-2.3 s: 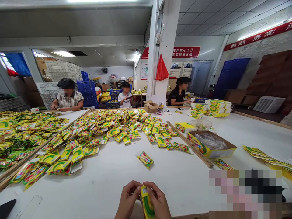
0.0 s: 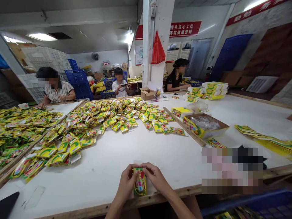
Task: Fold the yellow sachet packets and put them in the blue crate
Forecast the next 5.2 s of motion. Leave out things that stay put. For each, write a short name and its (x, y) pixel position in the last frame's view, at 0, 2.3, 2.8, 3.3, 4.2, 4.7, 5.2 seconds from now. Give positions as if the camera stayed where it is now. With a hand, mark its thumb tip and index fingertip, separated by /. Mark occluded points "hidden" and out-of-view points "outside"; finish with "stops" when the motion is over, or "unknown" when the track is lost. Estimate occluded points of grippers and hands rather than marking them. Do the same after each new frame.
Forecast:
yellow sachet packet: (117, 126) (125, 135) (140, 174) (142, 182) (142, 184) (143, 182) (142, 181)
left hand: (138, 171)/(140, 167) (124, 137)/(123, 137) (133, 171)/(130, 162) (136, 177)/(139, 171) (138, 173)/(140, 169) (139, 168)/(140, 170) (142, 178)/(140, 170)
right hand: (143, 168)/(140, 166) (161, 167)/(160, 166) (145, 171)/(145, 164) (147, 180)/(144, 168) (142, 172)/(139, 168) (142, 168)/(140, 169) (143, 176)/(140, 168)

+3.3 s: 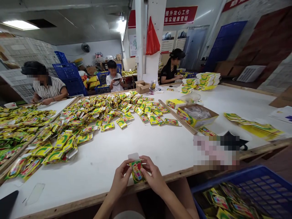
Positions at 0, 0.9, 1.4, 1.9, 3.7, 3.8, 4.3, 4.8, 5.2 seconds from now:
yellow sachet packet: hidden hidden hidden hidden (98, 155) (109, 155) (126, 159) (137, 166) (139, 172)
yellow sachet packet: hidden hidden hidden hidden hidden (107, 143) (122, 143) stops
yellow sachet packet: hidden hidden hidden hidden (104, 141) (117, 142) (139, 144) stops
yellow sachet packet: hidden hidden hidden hidden (70, 155) (86, 152) (99, 153) stops
left hand: (132, 167)/(135, 161) (134, 163)/(136, 160) (135, 159)/(136, 160) (137, 168)/(136, 160) (98, 142)/(95, 138) (108, 141)/(105, 137) (121, 165)/(123, 153) (134, 153)/(133, 156) (137, 166)/(131, 156)
right hand: (142, 168)/(140, 158) (137, 162)/(135, 159) (137, 158)/(136, 159) (139, 166)/(135, 159) (149, 162)/(147, 156) (144, 160)/(143, 156) (142, 166)/(139, 164) (142, 161)/(143, 154) (143, 166)/(144, 160)

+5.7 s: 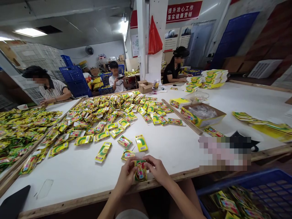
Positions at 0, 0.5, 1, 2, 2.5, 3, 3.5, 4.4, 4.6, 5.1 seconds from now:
yellow sachet packet: (140, 170) (141, 170) (140, 170) (139, 170) (139, 171) (139, 171) (205, 193) hidden hidden hidden
yellow sachet packet: (128, 156) (128, 156) (128, 156) (128, 156) (128, 156) (128, 156) (135, 158) (136, 170) stops
left hand: (138, 166)/(138, 160) (138, 165)/(140, 159) (137, 159)/(137, 158) (138, 163)/(135, 157) (137, 164)/(133, 158) (136, 164)/(135, 161) (132, 164)/(135, 149) (135, 162)/(132, 158) (134, 163)/(133, 160) (134, 161)/(134, 160)
right hand: (145, 162)/(143, 160) (144, 161)/(141, 159) (141, 157)/(140, 159) (140, 160)/(139, 157) (137, 157)/(135, 159) (141, 163)/(138, 158) (194, 169)/(191, 164) (141, 163)/(140, 155) (140, 163)/(138, 161) (137, 160)/(136, 160)

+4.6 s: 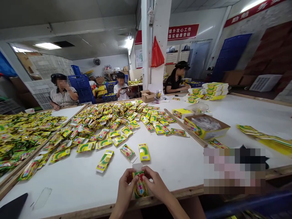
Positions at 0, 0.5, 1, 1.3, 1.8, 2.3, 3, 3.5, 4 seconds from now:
yellow sachet packet: (140, 184) (140, 184) (140, 183) (197, 195) hidden hidden hidden hidden hidden
yellow sachet packet: (128, 152) (128, 152) (128, 152) (130, 153) (139, 182) (140, 183) (140, 184) hidden hidden
left hand: (138, 174)/(136, 171) (137, 172)/(137, 171) (137, 174)/(139, 172) (127, 159)/(134, 148) (139, 171)/(134, 167) (137, 172)/(136, 167) (136, 172)/(138, 172) (134, 175)/(135, 173) (131, 172)/(130, 168)
right hand: (143, 174)/(141, 172) (140, 171)/(139, 171) (141, 172)/(139, 172) (187, 178)/(187, 178) (143, 174)/(143, 169) (143, 170)/(141, 166) (141, 170)/(140, 172) (181, 169)/(183, 168) (139, 161)/(141, 153)

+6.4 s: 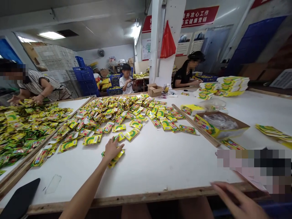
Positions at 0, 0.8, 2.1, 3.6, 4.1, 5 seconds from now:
yellow sachet packet: (116, 158) (131, 170) (155, 180) hidden hidden hidden
yellow sachet packet: (105, 153) (127, 156) (127, 156) (153, 180) (153, 178) hidden
yellow sachet packet: (120, 137) (141, 148) (141, 148) (141, 148) (141, 148) (151, 168)
left hand: (123, 144)/(119, 137) (123, 162)/(123, 157) (150, 165)/(149, 163) (149, 169)/(147, 162) (148, 164)/(149, 166) (148, 164)/(148, 163)
right hand: (215, 190)/(215, 185) (131, 179)/(131, 165) (153, 162)/(153, 164) (155, 163)/(153, 161) (152, 163)/(152, 166) (154, 172)/(152, 161)

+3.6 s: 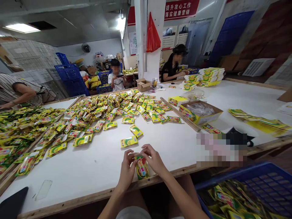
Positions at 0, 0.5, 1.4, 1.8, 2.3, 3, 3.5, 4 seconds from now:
yellow sachet packet: (129, 142) (129, 142) (139, 158) (140, 166) (139, 168) (147, 166) hidden hidden
yellow sachet packet: (136, 131) (136, 131) (136, 131) (136, 131) (136, 131) (136, 131) (134, 130) (135, 160)
left hand: (137, 158)/(136, 152) (137, 154)/(138, 156) (136, 154)/(136, 153) (138, 161)/(136, 155) (137, 159)/(137, 158) (136, 164)/(135, 156) (134, 162)/(134, 160) (133, 158)/(127, 150)
right hand: (142, 153)/(141, 151) (140, 153)/(141, 155) (142, 160)/(140, 151) (145, 162)/(144, 153) (141, 158)/(139, 158) (151, 158)/(149, 159) (134, 137)/(137, 130) (140, 157)/(139, 152)

